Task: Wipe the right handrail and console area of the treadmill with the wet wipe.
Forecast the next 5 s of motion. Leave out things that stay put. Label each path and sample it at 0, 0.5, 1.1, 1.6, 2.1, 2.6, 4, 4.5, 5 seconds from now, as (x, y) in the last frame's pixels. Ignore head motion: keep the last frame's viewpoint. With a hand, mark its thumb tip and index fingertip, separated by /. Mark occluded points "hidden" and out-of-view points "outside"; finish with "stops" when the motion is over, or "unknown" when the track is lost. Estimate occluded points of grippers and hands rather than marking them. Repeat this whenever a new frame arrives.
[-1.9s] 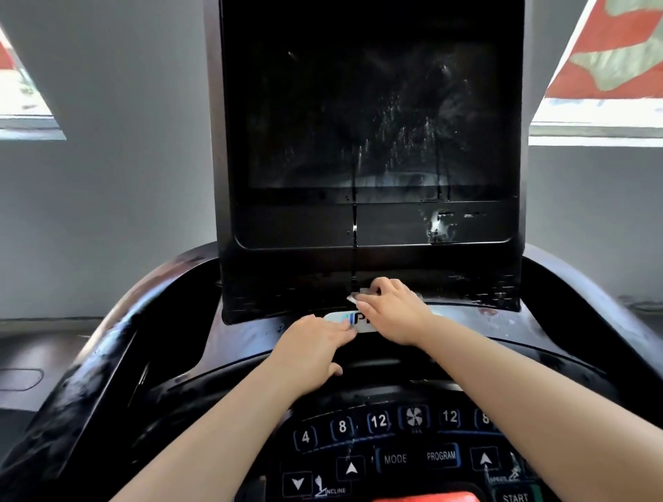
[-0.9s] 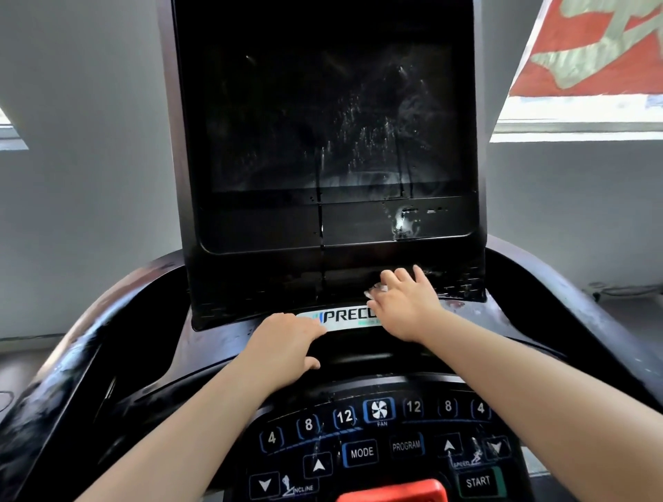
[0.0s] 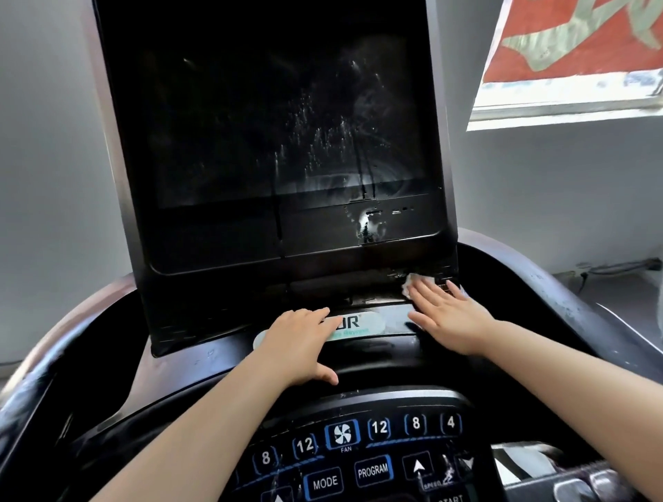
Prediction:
white wet wipe: (415, 284) (434, 278) (429, 297) (399, 320) (397, 348) (356, 358) (430, 350) (452, 338) (409, 314)
left hand: (343, 375)/(345, 305) (341, 376)/(343, 306) (343, 376)/(346, 307) (343, 377)/(346, 308) (345, 377)/(347, 307) (342, 377)/(346, 307) (397, 377)/(413, 312) (398, 374)/(409, 306) (391, 332)/(392, 300)
right hand: (409, 310)/(406, 280) (425, 296)/(423, 272) (424, 320)/(414, 293) (410, 340)/(387, 318) (416, 367)/(389, 331) (388, 358)/(350, 362) (461, 381)/(429, 355) (459, 366)/(435, 329) (418, 331)/(403, 306)

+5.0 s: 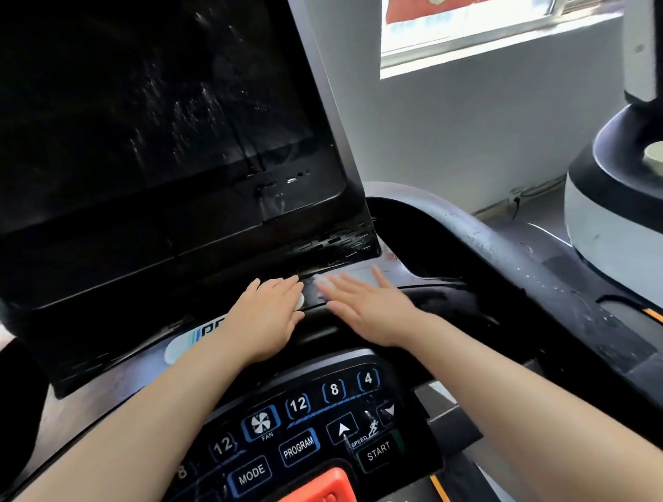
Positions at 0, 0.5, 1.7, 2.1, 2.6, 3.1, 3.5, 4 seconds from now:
white wet wipe: (324, 284) (356, 263) (416, 289) (408, 296) (417, 306) (427, 317) hidden hidden
left hand: (307, 306)/(307, 273) (323, 303)/(326, 269) (368, 318)/(374, 275) (363, 319)/(370, 274) (399, 318)/(413, 276) (396, 325)/(417, 280) (381, 330)/(398, 284) (360, 334)/(376, 285)
right hand: (334, 299)/(320, 276) (357, 283)/(353, 258) (395, 312)/(399, 281) (394, 327)/(393, 294) (402, 347)/(402, 305) (462, 354)/(431, 323) unknown

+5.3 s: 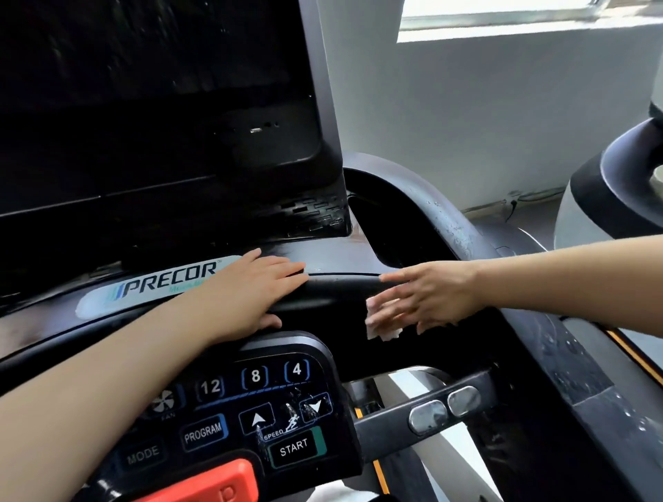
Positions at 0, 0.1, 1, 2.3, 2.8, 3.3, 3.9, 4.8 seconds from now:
white wet wipe: (381, 324) (341, 323) (309, 221) (188, 229) (203, 225) (217, 228) (22, 262) outside
left hand: (291, 317)/(317, 265) (284, 314)/(305, 260) (121, 328)/(125, 270) (134, 257)/(183, 224) (174, 244)/(214, 238) (175, 243)/(190, 214) outside/(43, 262) outside
right hand: (406, 325)/(367, 315) (370, 328)/(332, 317) (286, 234)/(320, 208) (198, 239)/(208, 219) (237, 251)/(241, 234) (232, 254)/(239, 233) (133, 286)/(142, 252) (124, 291)/(137, 253)

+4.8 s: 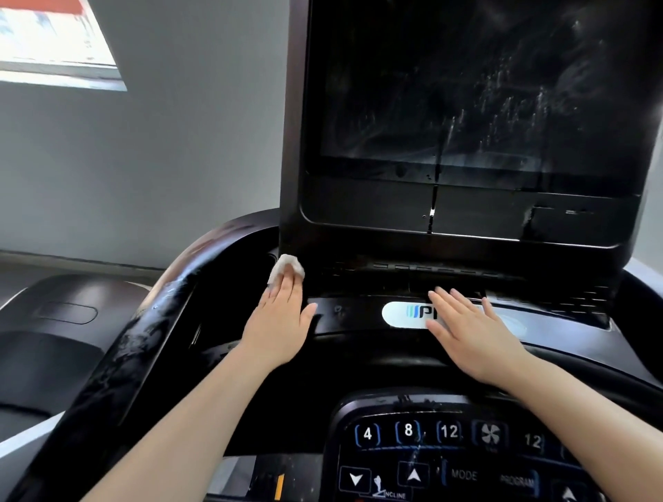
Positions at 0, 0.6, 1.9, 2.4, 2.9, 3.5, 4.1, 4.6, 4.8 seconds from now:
white wet wipe: (286, 268) (316, 303) (325, 418) (342, 403) (330, 431) (394, 397) (345, 490) outside outside
left hand: (312, 300)/(293, 265) (314, 335)/(323, 309) (326, 446)/(329, 413) (362, 451)/(333, 394) (369, 485)/(332, 421) (401, 457)/(393, 397) outside/(343, 498) outside outside
right hand: (428, 315)/(429, 284) (429, 313)/(427, 289) (435, 451)/(425, 375) (438, 439)/(425, 370) (426, 441)/(418, 376) (442, 437)/(436, 373) outside/(363, 445) outside/(319, 492) outside/(313, 492)

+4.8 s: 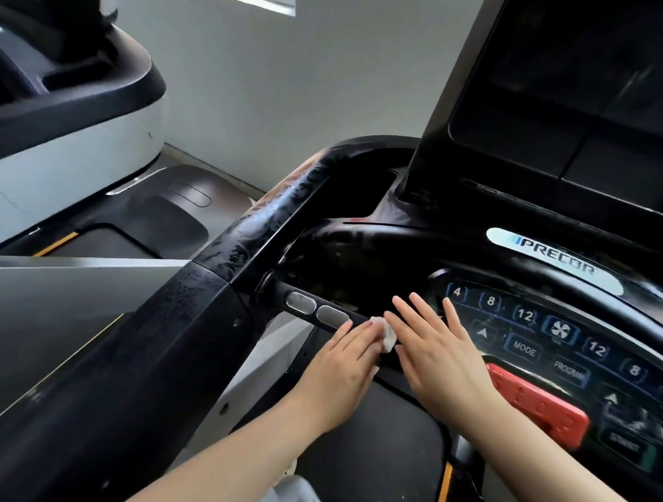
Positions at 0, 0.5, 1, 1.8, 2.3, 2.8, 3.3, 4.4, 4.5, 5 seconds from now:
white wet wipe: (383, 333) (381, 320) (327, 304) (298, 283) (337, 298) (378, 332) (374, 322) (280, 297) (275, 296) (295, 320)
left hand: (373, 362)/(384, 342) (355, 327)/(375, 309) (299, 310)/(318, 297) (273, 309)/(288, 297) (327, 296)/(325, 310) (358, 344)/(380, 332) (361, 335)/(371, 325) (292, 308)/(271, 296) (284, 310)/(270, 299) (304, 332)/(325, 333)
right hand: (404, 347)/(397, 320) (412, 345)/(408, 323) (376, 362)/(381, 322) (383, 373)/(387, 337) (405, 364)/(402, 333) (408, 379)/(406, 343) (394, 373)/(394, 342) (404, 372)/(397, 339) stops

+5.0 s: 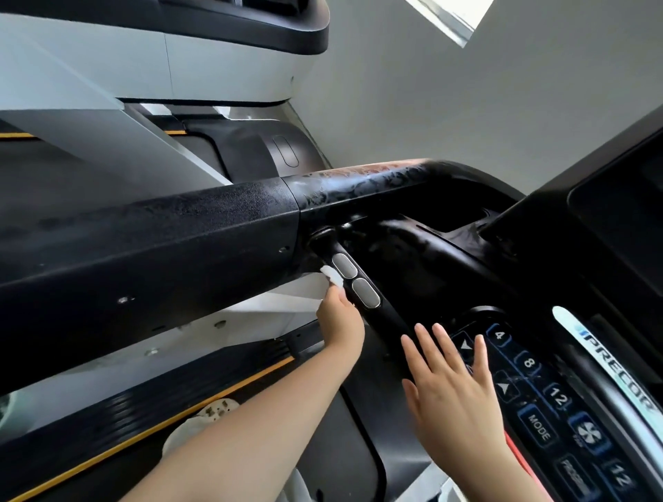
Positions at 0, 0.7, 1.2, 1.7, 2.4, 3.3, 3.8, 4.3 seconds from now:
white wet wipe: (331, 276) (378, 325) (392, 359) (446, 364) (546, 330) (572, 363) (568, 364) (632, 431)
left hand: (333, 292)/(351, 304) (389, 336)/(385, 308) (384, 364)/(396, 360) (414, 375)/(445, 359) (526, 351)/(557, 324) (556, 388)/(589, 365) (472, 342)/(508, 310) (484, 350)/(518, 316)
right hand: (411, 379)/(414, 348) (413, 386)/(416, 357) (427, 399)/(434, 366) (463, 401)/(497, 378) (477, 427)/(519, 405) (520, 433)/(552, 424) (505, 335)/(519, 332) (559, 373)/(572, 380)

